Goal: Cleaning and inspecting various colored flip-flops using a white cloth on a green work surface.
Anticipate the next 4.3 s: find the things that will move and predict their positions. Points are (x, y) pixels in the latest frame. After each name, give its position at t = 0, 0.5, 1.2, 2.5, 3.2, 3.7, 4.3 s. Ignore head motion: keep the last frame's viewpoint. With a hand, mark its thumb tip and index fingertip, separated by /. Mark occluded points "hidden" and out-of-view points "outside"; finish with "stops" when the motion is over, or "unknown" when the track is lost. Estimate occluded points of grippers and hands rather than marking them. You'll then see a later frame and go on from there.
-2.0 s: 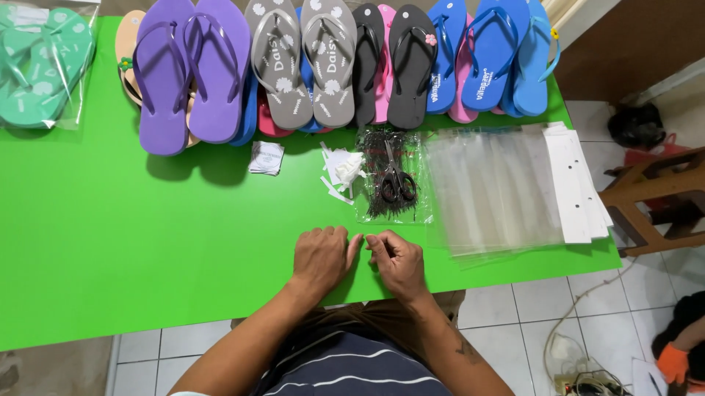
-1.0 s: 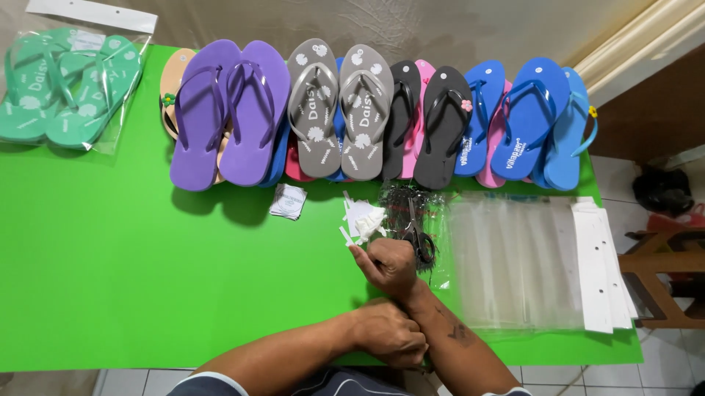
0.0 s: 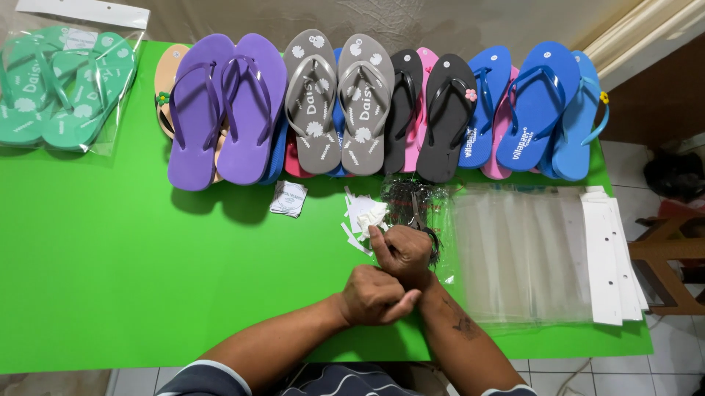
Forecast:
blue flip-flop with white logo: (485, 107) (485, 107) (485, 107) (322, 145) (350, 170) (341, 169) (367, 177)
blue flip-flop with white logo: (538, 107) (538, 107) (538, 107) (538, 107) (538, 105) (548, 64) (412, 105)
left hand: (418, 293)/(392, 304) (382, 253)/(378, 283) (389, 252)/(382, 280) (326, 215)/(311, 178) (354, 221)/(345, 207) (349, 217)/(340, 205) (367, 233)/(356, 219)
right hand: (373, 229)/(387, 257) (380, 224)/(401, 250) (483, 145)/(512, 139) (379, 204)/(371, 196) (515, 152)/(561, 143) (513, 128)/(518, 126) (445, 139)/(442, 132)

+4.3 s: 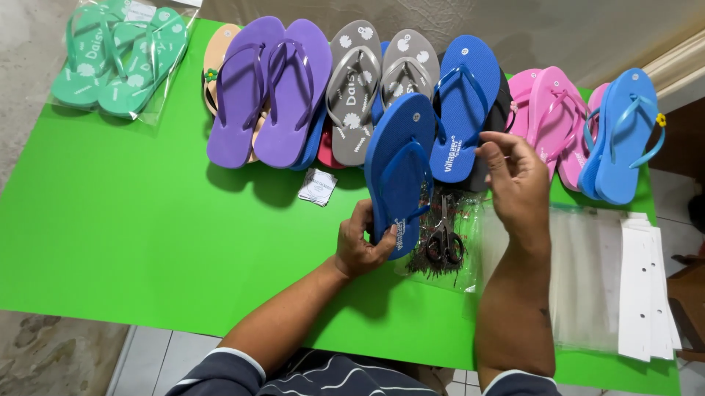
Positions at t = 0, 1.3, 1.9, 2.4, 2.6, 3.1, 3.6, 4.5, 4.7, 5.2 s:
blue flip-flop with white logo: (399, 174) (349, 138) (440, 175) (443, 185) (444, 186) (445, 188) (417, 203) (425, 215) stops
small white cloth: hidden (399, 214) (465, 200) hidden hidden hidden (494, 196) (473, 209) (471, 213) (480, 194)
left hand: (393, 229)/(384, 213) (343, 126)/(347, 118) (422, 192)/(435, 155) (422, 215)/(435, 216) (422, 215)/(434, 217) (420, 218)/(435, 215) (419, 194)/(417, 152) (427, 195)/(426, 160) (430, 195)/(429, 162) (426, 192)/(424, 159)
right hand: (487, 142)/(484, 135) (396, 227)/(400, 211) (433, 210)/(436, 187) (459, 191)/(469, 198) (455, 200)/(467, 203) (451, 214)/(467, 211) (513, 188)/(496, 185) (479, 184)/(458, 180) (476, 189)/(453, 185) (476, 183)/(478, 170)

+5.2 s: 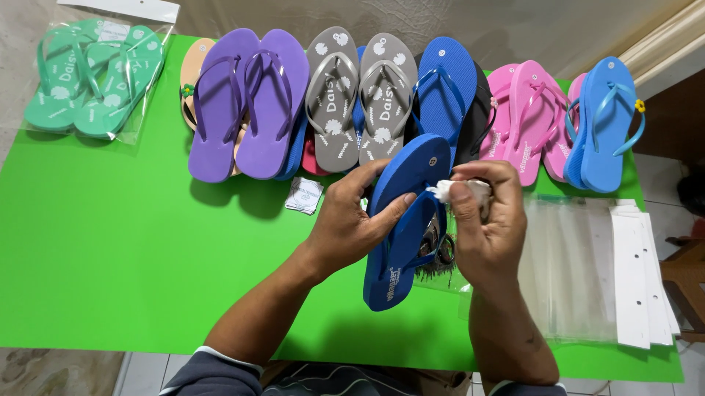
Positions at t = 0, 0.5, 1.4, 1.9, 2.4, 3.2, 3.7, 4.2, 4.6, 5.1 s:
blue flip-flop with white logo: (405, 221) (396, 207) (387, 200) (394, 209) (371, 195) (347, 175) (369, 191) (395, 222) (396, 231) (390, 207)
small white cloth: (463, 194) (432, 188) (456, 198) (448, 222) (433, 218) (411, 213) (425, 202) (435, 196) (501, 195) (491, 185)
left hand: (409, 195)/(405, 162) (404, 183)/(393, 150) (383, 167)/(370, 138) (391, 171)/(379, 145) (356, 144)/(348, 131) (323, 135)/(309, 123) (348, 157)/(331, 136) (395, 199)/(382, 161) (390, 192)/(380, 159) (375, 164)/(370, 141)
right hand: (458, 184)/(460, 170) (427, 183)/(433, 187) (451, 181)/(448, 184) (449, 184)/(428, 219) (423, 195)/(410, 236) (387, 212)/(415, 178) (412, 194)/(417, 187) (422, 187)/(423, 174) (481, 176)/(475, 169) (494, 182)/(504, 165)

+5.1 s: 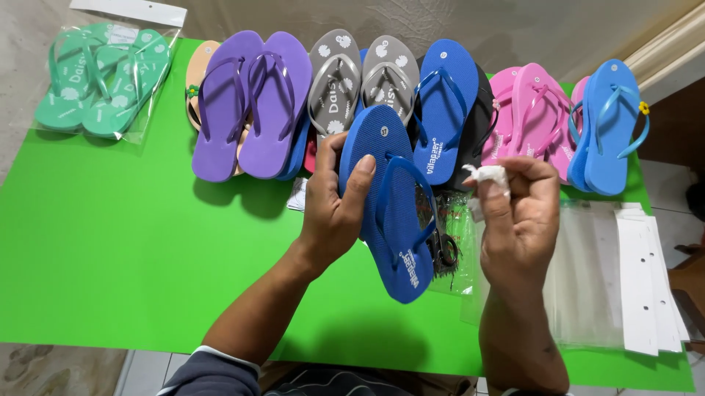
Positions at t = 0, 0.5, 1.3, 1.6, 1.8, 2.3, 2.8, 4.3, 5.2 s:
blue flip-flop with white logo: (388, 204) (392, 185) (358, 191) (348, 197) (343, 195) (336, 190) (358, 191) (353, 196) (344, 188)
small white cloth: (489, 181) (426, 222) (411, 246) (405, 233) (403, 235) (406, 205) (402, 217) (386, 245) (421, 219)
left hand: (373, 160)/(368, 138) (413, 210)/(378, 158) (377, 184)/(347, 126) (353, 166)/(324, 125) (339, 164)/(316, 128) (347, 143)/(307, 111) (381, 165)/(339, 118) (354, 152)/(335, 116) (287, 133)/(340, 117)
right hand: (492, 178)/(502, 161) (437, 206)/(420, 193) (410, 212)/(396, 243) (386, 225)/(375, 237) (378, 228)/(378, 226) (416, 209)/(396, 174) (378, 220)/(385, 203) (386, 229)/(369, 234) (432, 193)/(424, 187)

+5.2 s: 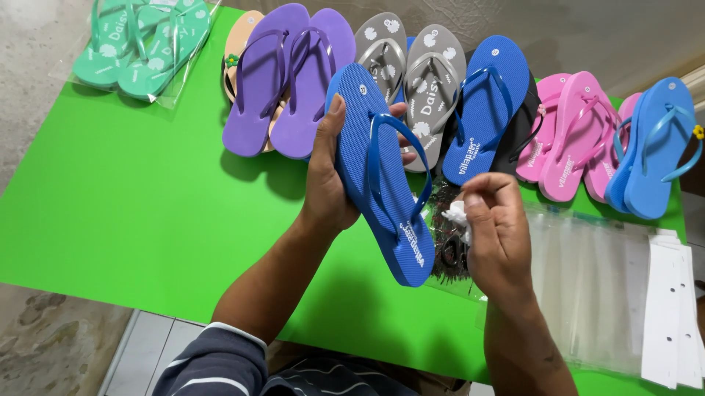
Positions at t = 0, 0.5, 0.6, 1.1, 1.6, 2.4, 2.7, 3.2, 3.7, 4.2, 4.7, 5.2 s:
blue flip-flop with white logo: (382, 176) (396, 188) (396, 188) (381, 174) (395, 171) (393, 158) (421, 165) (449, 202) (438, 233) (438, 229) (434, 225) (429, 217)
small white cloth: (458, 218) (444, 226) (462, 220) (463, 219) (463, 219) (444, 228) (496, 204) (502, 208) (490, 178) (506, 171) (490, 179) (464, 194)
left hand: (335, 112)/(387, 102) (354, 116)/(407, 113) (353, 114)/(407, 111) (352, 119)/(380, 107) (352, 99)/(372, 99) (378, 105)/(382, 111) (410, 144)/(408, 133) (451, 187)/(449, 179) (458, 189)/(455, 188) (452, 183)/(454, 181) (438, 163)/(443, 157) (428, 157)/(434, 151)
right hand: (474, 193)/(466, 186) (454, 198)/(437, 221) (426, 210)/(448, 198) (407, 224)/(415, 230) (434, 194)/(441, 204) (412, 211)/(411, 206) (514, 184)/(513, 172) (482, 183)/(481, 191) (476, 189)/(492, 171) (498, 165)/(506, 163) (478, 178)/(499, 167) (445, 194)/(473, 183)

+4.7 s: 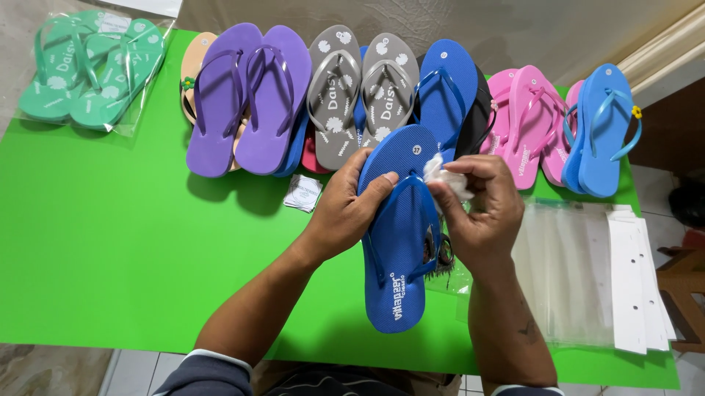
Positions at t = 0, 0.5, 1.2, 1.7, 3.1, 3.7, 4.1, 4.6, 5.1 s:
blue flip-flop with white logo: (398, 228) (393, 221) (382, 197) (353, 168) (337, 153) (386, 207) (421, 166) (438, 155) (394, 203)
small white cloth: (445, 178) (422, 194) (473, 163) (404, 193) (455, 170) (443, 202) hidden hidden hidden
left hand: (394, 167)/(399, 161) (384, 163)/(391, 156) (360, 146)/(363, 140) (327, 130)/(329, 123) (280, 115)/(278, 107) (378, 169)/(389, 138) (375, 155)/(376, 152) (409, 208)/(410, 201) (396, 181)/(403, 161)
right hand: (433, 179)/(452, 166) (405, 197)/(430, 184) (462, 162)/(496, 147) (395, 193)/(405, 181) (456, 161)/(460, 158) (412, 187)/(416, 179) (454, 170)/(451, 177) (476, 165)/(467, 171) (430, 179)/(424, 184)

